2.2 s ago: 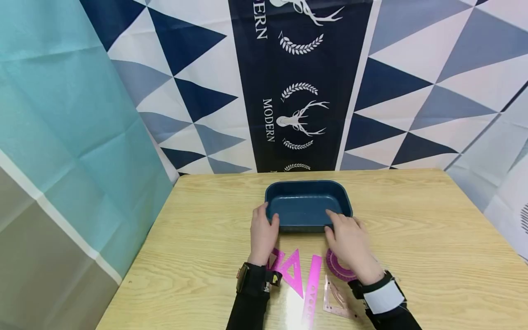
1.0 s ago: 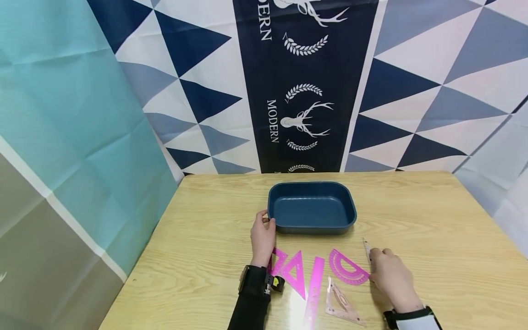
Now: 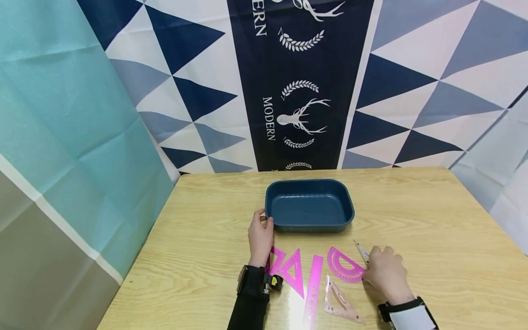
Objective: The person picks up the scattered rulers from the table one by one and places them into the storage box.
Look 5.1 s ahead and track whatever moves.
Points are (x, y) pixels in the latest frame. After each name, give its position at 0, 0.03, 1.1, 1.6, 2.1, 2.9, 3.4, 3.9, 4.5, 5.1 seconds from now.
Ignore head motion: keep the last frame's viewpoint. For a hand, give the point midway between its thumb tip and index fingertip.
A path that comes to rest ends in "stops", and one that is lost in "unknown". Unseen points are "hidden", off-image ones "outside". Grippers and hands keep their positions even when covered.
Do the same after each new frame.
clear set square: (365, 256) (365, 256) (371, 236) (371, 216) (349, 200) hidden hidden hidden hidden (315, 213)
right hand: (380, 269) (380, 269) (389, 240) (389, 218) (373, 209) (345, 213) (335, 220) (334, 223) (333, 224) (339, 225)

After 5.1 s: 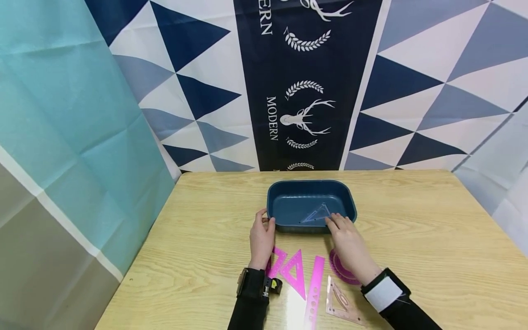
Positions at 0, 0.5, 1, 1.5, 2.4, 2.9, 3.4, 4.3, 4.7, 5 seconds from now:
pink protractor: (340, 269) (340, 269) (340, 269) (340, 269) (340, 266) (339, 266) (338, 266) (338, 265) (336, 262) (335, 256)
right hand: (341, 227) (350, 233) (366, 236) (357, 249) (348, 268) (347, 270) (349, 272) (347, 262) (354, 260) unknown

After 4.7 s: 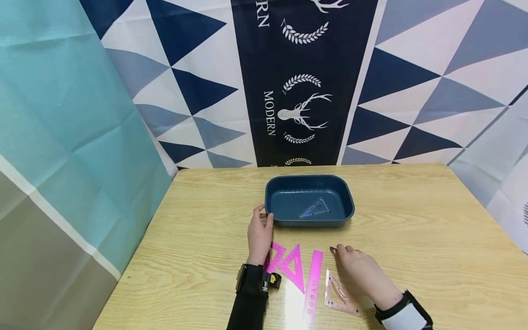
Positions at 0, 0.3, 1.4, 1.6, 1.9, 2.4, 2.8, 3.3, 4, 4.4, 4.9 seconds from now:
pink protractor: (336, 256) (335, 249) (330, 221) (329, 216) (326, 214) (323, 212) (322, 212) (321, 213) (320, 215) stops

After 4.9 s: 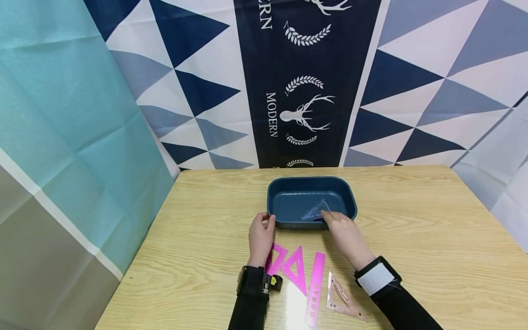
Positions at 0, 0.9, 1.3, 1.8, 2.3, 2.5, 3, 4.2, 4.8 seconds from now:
right hand: (336, 217) (336, 219) (341, 223) (344, 232) (343, 248) (340, 255) (338, 279) (337, 292) (337, 289)

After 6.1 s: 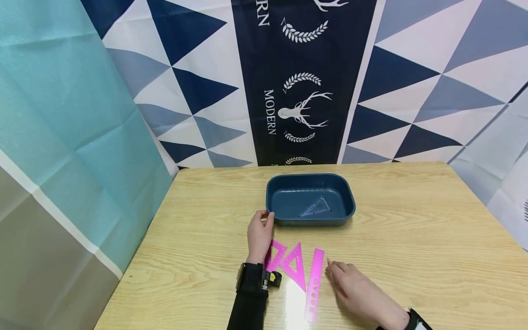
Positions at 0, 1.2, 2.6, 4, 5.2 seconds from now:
pale pink translucent set square: (332, 272) hidden hidden (314, 213) (317, 212)
right hand: (337, 276) (346, 250) (336, 221) (332, 217) (331, 233)

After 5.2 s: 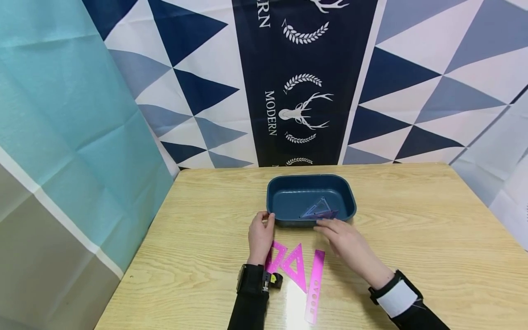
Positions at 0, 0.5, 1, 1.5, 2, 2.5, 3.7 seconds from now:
pink straight ruler: (315, 286) (315, 286) (315, 287) (315, 288) (318, 290) (316, 291) (309, 265)
right hand: (331, 234) (327, 261) (324, 269) (326, 271) (331, 277) (332, 279) (331, 257)

